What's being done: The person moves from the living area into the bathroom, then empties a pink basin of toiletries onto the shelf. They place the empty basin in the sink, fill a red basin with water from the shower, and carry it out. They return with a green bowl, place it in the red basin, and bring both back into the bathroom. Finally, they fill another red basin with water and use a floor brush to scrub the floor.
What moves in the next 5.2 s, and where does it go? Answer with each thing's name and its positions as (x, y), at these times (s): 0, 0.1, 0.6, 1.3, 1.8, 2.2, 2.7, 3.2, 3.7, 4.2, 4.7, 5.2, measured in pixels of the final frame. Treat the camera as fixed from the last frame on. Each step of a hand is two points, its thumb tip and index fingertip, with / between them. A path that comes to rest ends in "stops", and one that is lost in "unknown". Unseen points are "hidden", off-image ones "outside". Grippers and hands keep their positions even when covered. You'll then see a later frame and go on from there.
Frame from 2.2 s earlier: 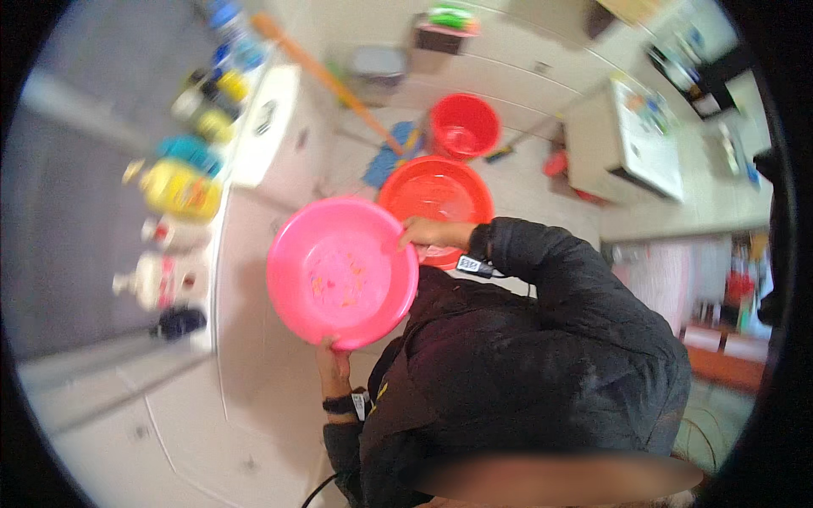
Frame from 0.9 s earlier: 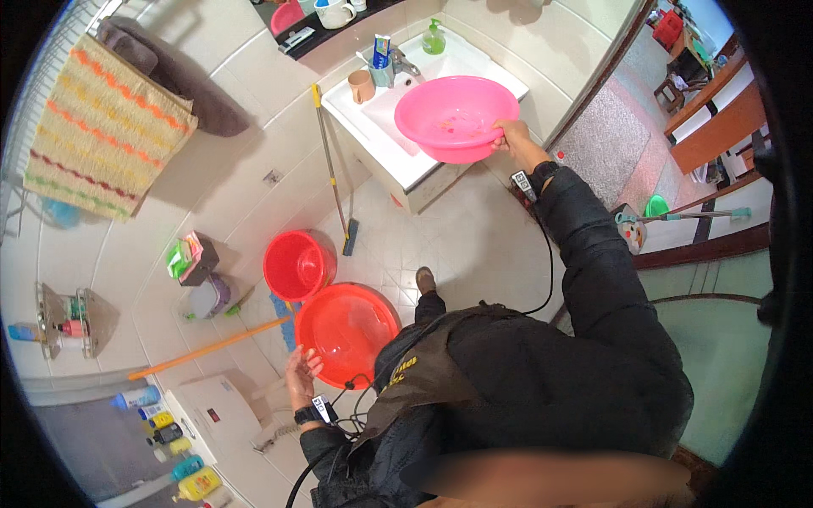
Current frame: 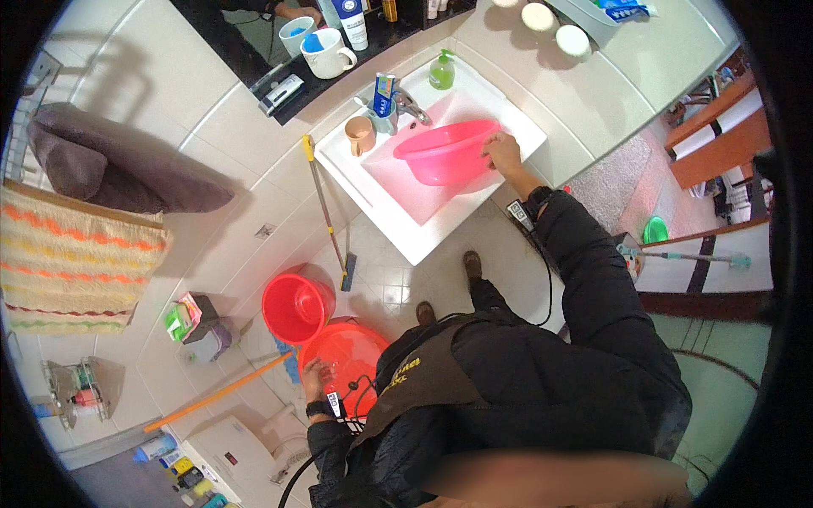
pink plastic basin: (447, 152) (448, 150) (444, 159) (452, 152) (466, 131) (476, 138) (417, 206) (305, 359) (348, 248) (461, 170) (442, 157) (442, 157)
left hand: (318, 363)/(319, 358) (324, 370)/(325, 365) (380, 400)/(379, 396) (378, 372)/(375, 367) (384, 359)/(380, 356) (400, 380)/(397, 379) (413, 429)/(410, 424) (440, 457)/(437, 453) (431, 451)/(428, 445) (428, 445)/(423, 441) (450, 434)/(445, 433) (467, 441)/(460, 439)
right hand: (486, 146)/(486, 147) (472, 125)/(470, 124) (407, 94)/(400, 102) (486, 138)/(485, 138) (500, 100)/(498, 96) (510, 97)/(504, 95) (432, 121)/(413, 112) (278, 369)/(271, 363) (388, 193)/(381, 181) (501, 138)/(502, 137) (467, 99)/(473, 96) (410, 106)/(395, 98)

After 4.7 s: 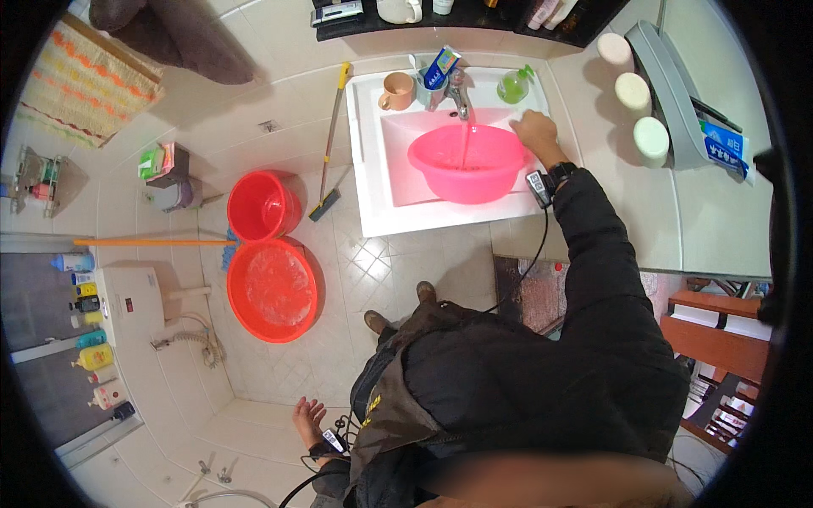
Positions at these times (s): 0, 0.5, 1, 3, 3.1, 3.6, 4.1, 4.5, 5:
large red-orange basin: (273, 290) (273, 290) (273, 290) (273, 290) (273, 290) (277, 282) (264, 291) (243, 292) (228, 303)
left hand: (304, 402)/(303, 398) (312, 418)/(310, 412) (300, 401)/(298, 394) (344, 460)/(342, 460) (346, 460)/(344, 460) (332, 447)/(328, 448) (324, 435)/(321, 436) (334, 434)/(331, 434) (356, 438)/(353, 437)
right hand: (520, 123)/(529, 124) (460, 93)/(452, 77) (478, 127)/(475, 120) (312, 268)/(314, 262) (313, 267)/(315, 261) (315, 257)/(321, 247) (298, 274)/(302, 270) (251, 292)/(253, 286) (228, 320)/(229, 315)

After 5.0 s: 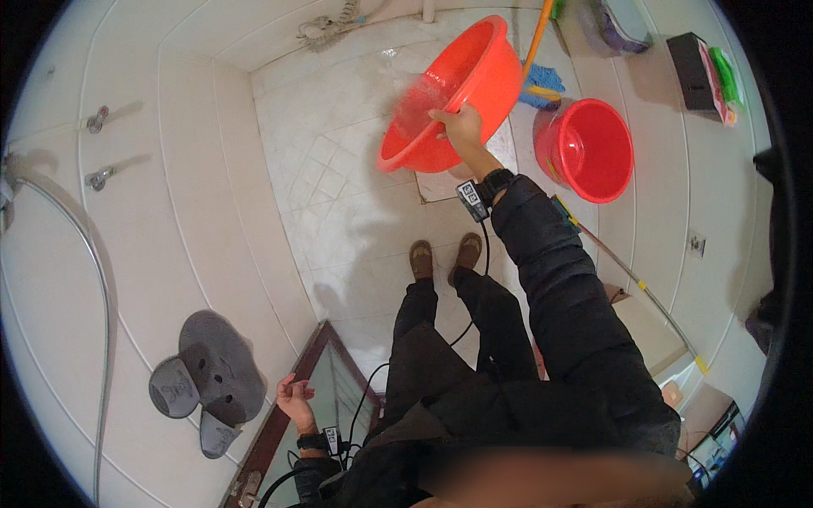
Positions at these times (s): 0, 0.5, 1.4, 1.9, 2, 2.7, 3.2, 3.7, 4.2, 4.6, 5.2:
large red-orange basin: (452, 97) (431, 81) (470, 197) (523, 232) (519, 218) (393, 186) (339, 207) (371, 228) (347, 243) (330, 281) (324, 313)
floor brush with yellow-tipped metal handle: (638, 281) (638, 281) (638, 281) (638, 281) (638, 281) (641, 287) (647, 277) (606, 259) (656, 254) (619, 190) (382, 89)
left hand: (297, 383)/(293, 375) (305, 394)/(300, 386) (320, 283)/(322, 276) (405, 221)/(416, 230) (425, 211)/(431, 214) (353, 207)/(358, 202) (240, 238)/(251, 245) (253, 277)/(261, 269) (259, 316)/(261, 305) (252, 341)/(253, 334) (280, 352)/(283, 348)
right hand: (434, 112)/(441, 111) (388, 112)/(406, 112) (465, 169)/(472, 172) (543, 276)/(534, 266) (553, 288)/(544, 275) (681, 327)/(677, 327) (684, 307)/(682, 306) (634, 298)/(640, 290) (715, 293)/(714, 289) (700, 262)/(700, 257) (347, 80)/(343, 74)

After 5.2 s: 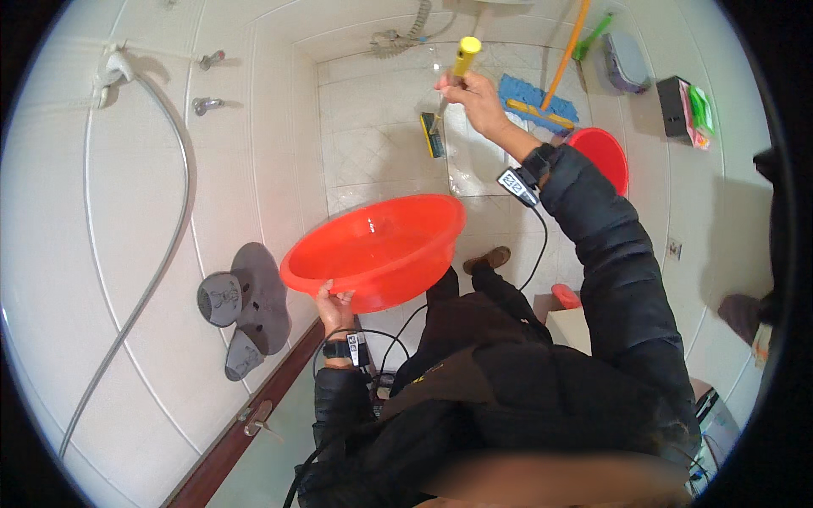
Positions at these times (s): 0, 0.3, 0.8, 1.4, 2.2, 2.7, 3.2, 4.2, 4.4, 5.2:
large red-orange basin: (373, 251) (361, 253) (353, 249) (385, 221) (455, 235) (434, 250) (418, 279) (470, 410) (474, 414) (489, 406)
floor brush with yellow-tipped metal handle: (447, 97) (362, 100) (271, 129) (262, 165) stops
left hand: (328, 280)/(330, 278) (325, 288)/(322, 283) (329, 285)/(325, 283) (343, 256)/(345, 249) (374, 222)/(383, 213) (346, 217)/(359, 206) (344, 243)/(353, 240) (477, 421)/(485, 413) (493, 426)/(496, 422) (487, 442)/(488, 426)
right hand: (444, 87)/(440, 82) (338, 86)/(343, 82) (281, 131)/(267, 120) (492, 163)/(485, 160) (566, 349)/(568, 342) (499, 392)/(502, 386) (494, 411)/(496, 408) (442, 453)/(444, 451) (441, 459)/(443, 456) (472, 489)/(475, 487)

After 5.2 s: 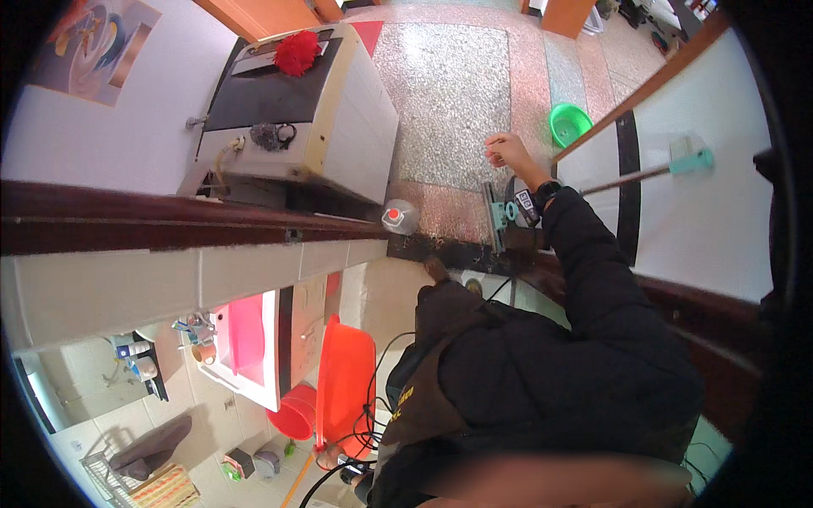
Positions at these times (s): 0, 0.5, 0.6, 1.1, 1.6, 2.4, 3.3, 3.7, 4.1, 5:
large red-orange basin: (346, 387) (371, 377) (377, 375) (430, 345) (477, 292) (453, 84) outside outside outside outside
left hand: (308, 442)/(312, 437) (308, 381)/(315, 376) (310, 376)/(318, 372) (373, 414)/(382, 407) (482, 395)/(485, 389) (524, 80)/(528, 85) outside outside outside outside
right hand: (490, 147)/(486, 143) (448, 63)/(446, 63) (440, 56)/(437, 56) (405, 22)/(403, 25) (391, 30)/(391, 35) (362, 35)/(370, 38) (448, 34)/(451, 36) (477, 34)/(478, 36) (512, 45)/(511, 47) (394, 13)/(398, 19)

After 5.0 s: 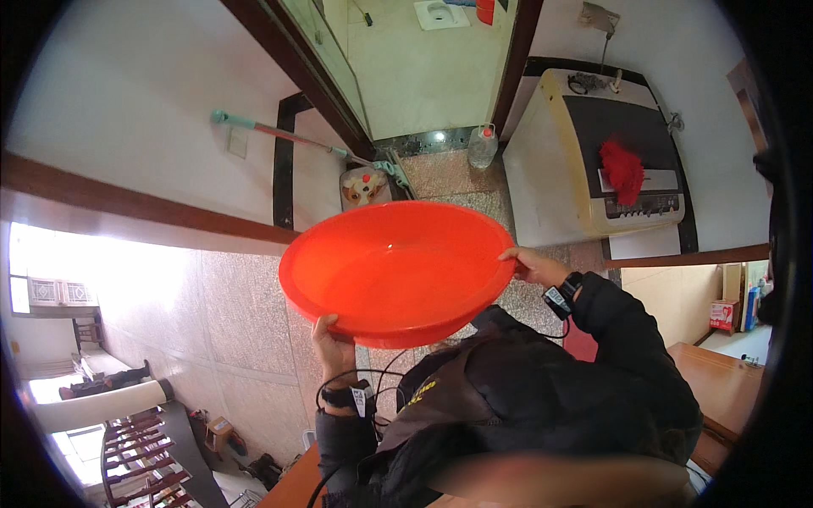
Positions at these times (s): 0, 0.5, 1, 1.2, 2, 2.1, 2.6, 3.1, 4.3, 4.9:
large red-orange basin: (398, 273) (424, 149) (405, 48) (405, 32) (409, 5) outside outside outside outside outside
left hand: (333, 320)/(329, 300) (360, 159)/(354, 146) (352, 56)/(347, 54) (350, 39)/(347, 38) outside outside outside outside outside outside
right hand: (502, 257)/(499, 257) (522, 190)/(520, 188) (494, 92)/(494, 93) (486, 75)/(488, 77) (451, 18)/(457, 22) (451, 11)/(456, 15) outside outside outside outside

